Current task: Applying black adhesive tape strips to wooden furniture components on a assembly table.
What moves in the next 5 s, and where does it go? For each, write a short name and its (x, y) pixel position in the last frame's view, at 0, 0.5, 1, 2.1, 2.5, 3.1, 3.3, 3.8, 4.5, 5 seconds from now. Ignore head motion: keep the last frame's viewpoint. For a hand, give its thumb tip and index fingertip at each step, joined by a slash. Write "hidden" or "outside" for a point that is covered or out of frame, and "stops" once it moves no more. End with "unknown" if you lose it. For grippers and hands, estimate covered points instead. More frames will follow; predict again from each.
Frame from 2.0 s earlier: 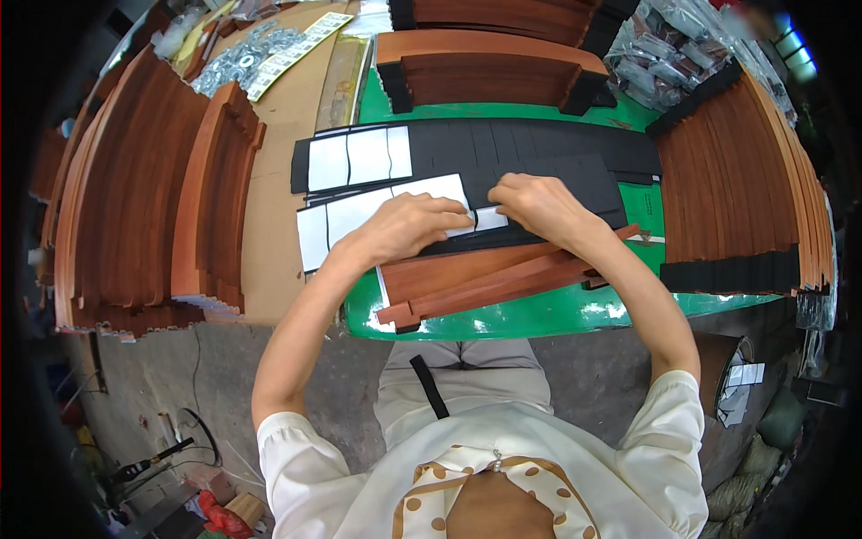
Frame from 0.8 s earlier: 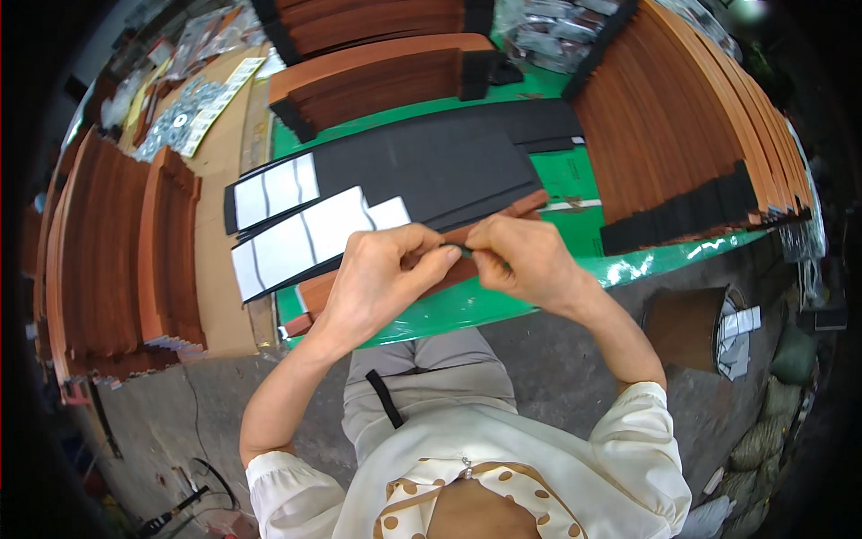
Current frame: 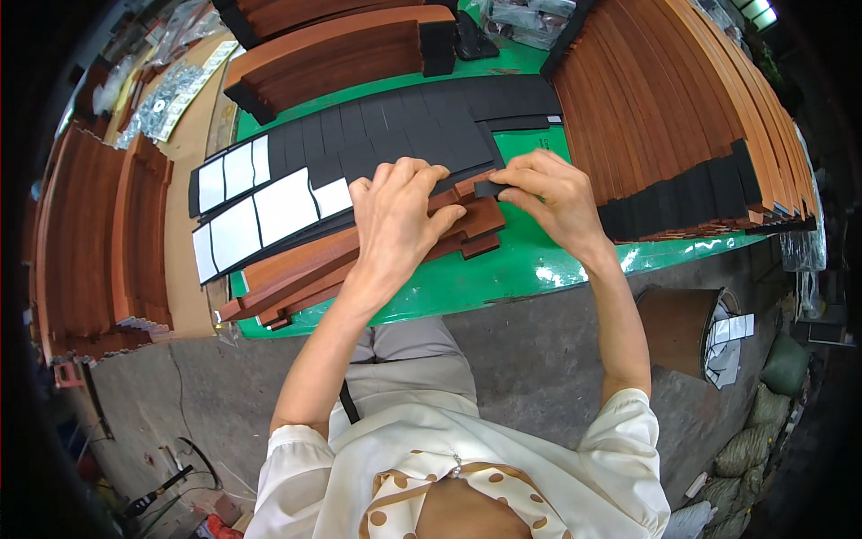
black tape strip: (488, 190) (469, 183) (468, 183) (481, 179) stops
black tape strip: hidden hidden hidden hidden hidden hidden hidden hidden (277, 158) (250, 172)
left hand: (455, 214)/(442, 177) (458, 208)/(446, 193) (458, 207)/(446, 190) (457, 201)/(462, 183) (452, 209)/(466, 188) (444, 232)/(464, 206) (305, 302)/(303, 284) (230, 256)/(229, 241) (283, 206)/(278, 188) (236, 205)/(226, 183)
right hand: (503, 200)/(498, 179) (486, 193)/(477, 177) (484, 191)/(474, 174) (497, 185)/(490, 167) (492, 179)/(487, 170) (517, 157)/(518, 142) (542, 146)/(542, 134) (310, 145)/(320, 149) (298, 167)/(289, 171) (254, 173)/(266, 170)

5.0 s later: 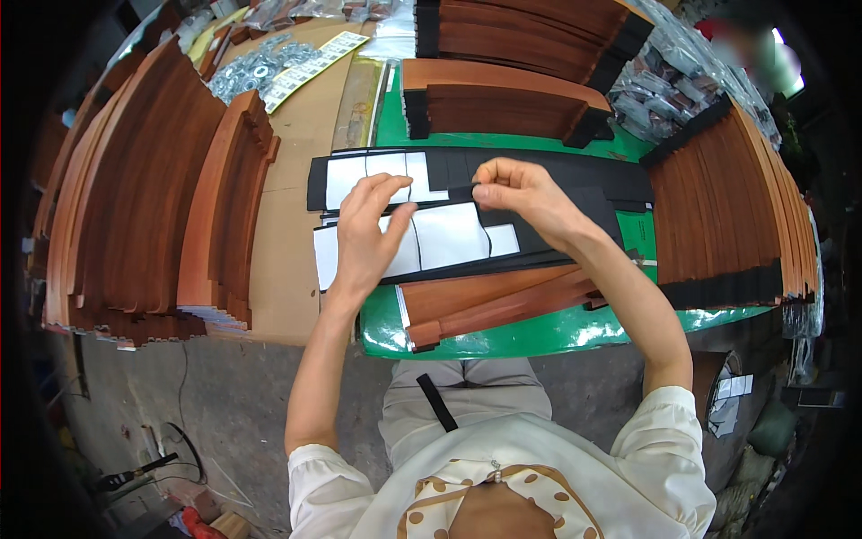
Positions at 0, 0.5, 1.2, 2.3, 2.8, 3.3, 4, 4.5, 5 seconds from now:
notched wooden panel: (519, 303) (519, 303) (519, 303) (535, 295) (536, 295) (533, 300) (518, 292) (516, 279) (509, 279)
black tape strip: (461, 193) (480, 321) (456, 368) (433, 319) (432, 319) (429, 315) (405, 313) hidden hidden
left hand: (413, 216)/(410, 190) (456, 336)/(463, 339) (429, 382)/(412, 361) (418, 336)/(403, 318) (419, 337)/(403, 319) (417, 331)/(410, 315) (375, 319)/(382, 311) (404, 333)/(394, 310) (400, 315)/(387, 290)
right hand: (471, 197)/(476, 197) (512, 325)/(497, 319) (470, 379)/(458, 368) (444, 333)/(435, 313) (444, 332)/(435, 313) (457, 330)/(439, 313) (634, 244)/(629, 239) (627, 275)/(628, 265) (619, 270)/(618, 257)

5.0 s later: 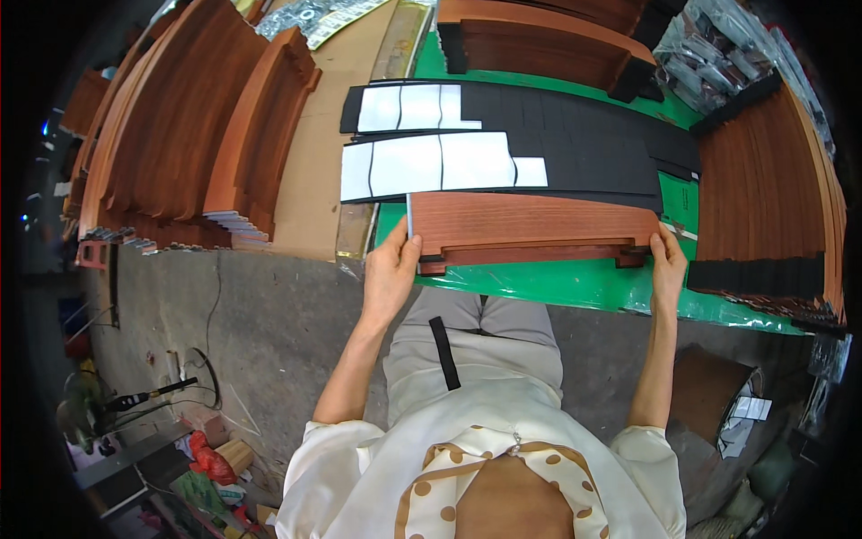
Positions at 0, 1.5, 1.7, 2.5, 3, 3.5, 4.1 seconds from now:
notched wooden panel: (535, 221) (511, 224) stops
notched wooden panel: (242, 115) (521, 169) (557, 246) (545, 234) stops
black tape strip: hidden hidden hidden hidden (476, 112) (474, 101) (465, 207)
left hand: (415, 237)/(408, 214) (420, 228)/(422, 189) (492, 251)/(490, 227) (423, 220)/(427, 174) (473, 164)/(469, 142) (466, 155)/(463, 136) (444, 220)/(448, 199)
right hand: (654, 234)/(656, 223) (579, 251)/(576, 232) (574, 256)/(569, 235) (582, 227)/(580, 195) (485, 127)/(484, 125) (487, 101)/(489, 107) (497, 230)/(496, 213)

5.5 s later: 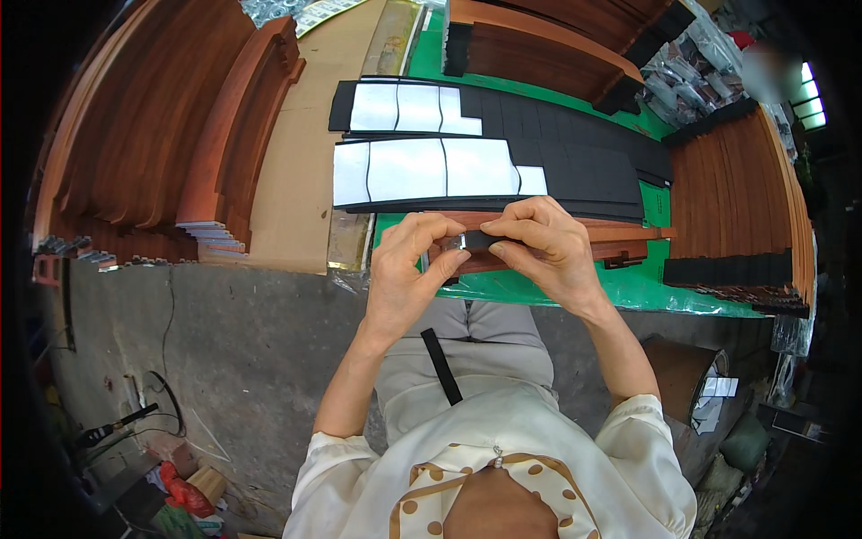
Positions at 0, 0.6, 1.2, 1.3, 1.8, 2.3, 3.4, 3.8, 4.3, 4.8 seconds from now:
notched wooden panel: (586, 236) (591, 236) (588, 241) (557, 242) (557, 242) (557, 242) (557, 242) (557, 242) (546, 234) (542, 232)
black tape strip: hidden hidden hidden hidden (508, 166) (520, 148) (604, 232) (631, 303) (671, 248) (652, 230)
left hand: (459, 255)/(454, 234) (462, 252)/(463, 232) (453, 259)/(466, 239) (443, 243)/(454, 220) (486, 197)/(505, 186) (480, 195)/(496, 187) (597, 247)/(587, 231) (615, 314)/(635, 293) (646, 263)/(654, 231) (639, 240)/(639, 225)
right hand: (495, 251)/(488, 228) (502, 252)/(493, 229) (527, 244)/(518, 219) (554, 192)/(547, 171) (521, 175)/(521, 170) (531, 154)/(529, 156) (619, 248)/(631, 248) (636, 313)/(649, 294) (670, 264)/(679, 247) (657, 239)/(659, 225)

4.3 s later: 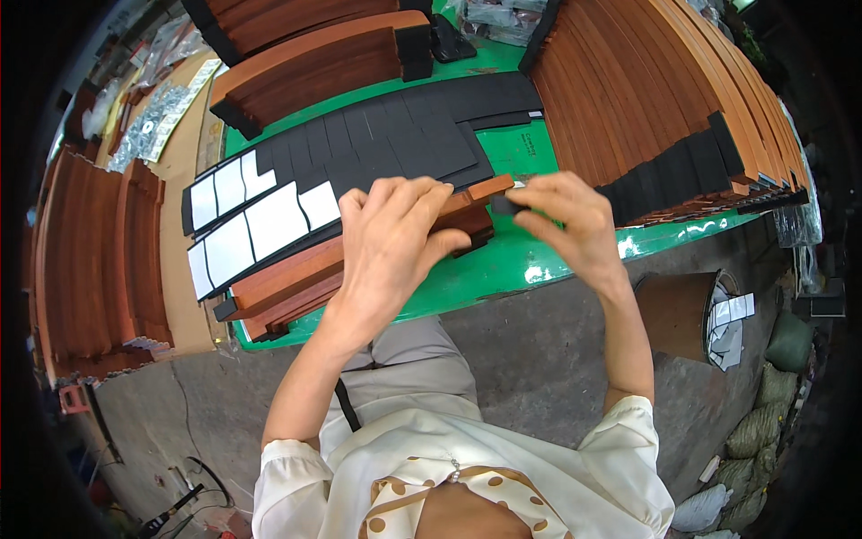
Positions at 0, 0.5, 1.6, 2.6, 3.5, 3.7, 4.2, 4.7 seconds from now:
notched wooden panel: (343, 256) (358, 250) (358, 251) (364, 249) (374, 241) (344, 273) (287, 274) (287, 274)
black tape strip: (505, 205) (485, 189) (482, 188) (490, 187) (514, 183) (523, 187) hidden hidden
left hand: (463, 243)/(451, 199) (471, 210)/(461, 192) (469, 209)/(463, 188) (473, 204)/(463, 190) (270, 317)/(254, 295) (227, 323)/(238, 310) (227, 326)/(213, 310) (143, 266)/(124, 261)
right hand: (517, 225)/(513, 199) (503, 195)/(492, 178) (500, 195)/(489, 178) (511, 187)/(507, 173) (533, 171)/(522, 172) (536, 178)/(524, 169) (552, 203)/(553, 186) (532, 189)/(524, 182)

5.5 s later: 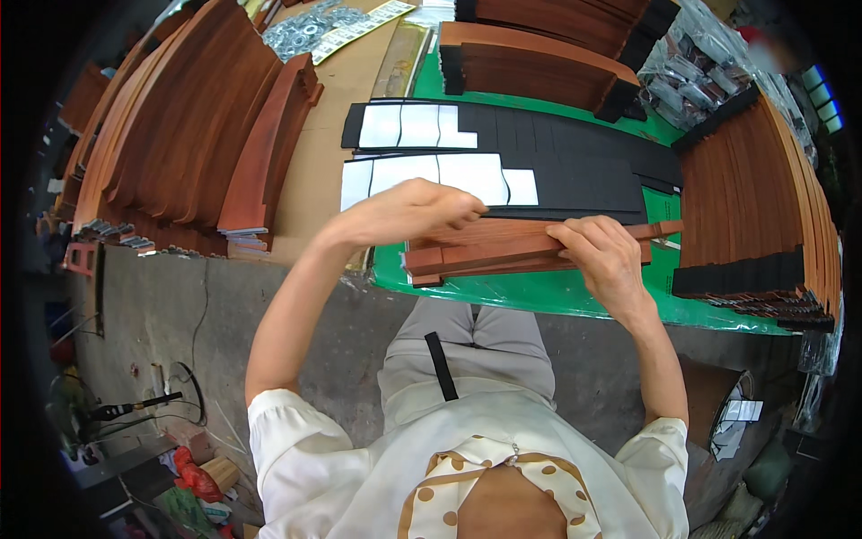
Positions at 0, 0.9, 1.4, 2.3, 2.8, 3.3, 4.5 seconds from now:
black tape strip: hidden (513, 169) (522, 141) (669, 246) (665, 261) (660, 285) (649, 228)
left hand: (472, 214)/(478, 218) (489, 218)/(505, 206) (481, 193)/(490, 188) (657, 239)/(662, 232) (657, 266)/(673, 241) (632, 291)/(656, 278) (634, 243)/(632, 226)
right hand: (566, 250)/(557, 229) (530, 176)/(529, 171) (536, 149)/(537, 150) (670, 252)/(660, 239) (678, 265)/(675, 254) (670, 295)/(664, 273) (657, 241)/(658, 225)

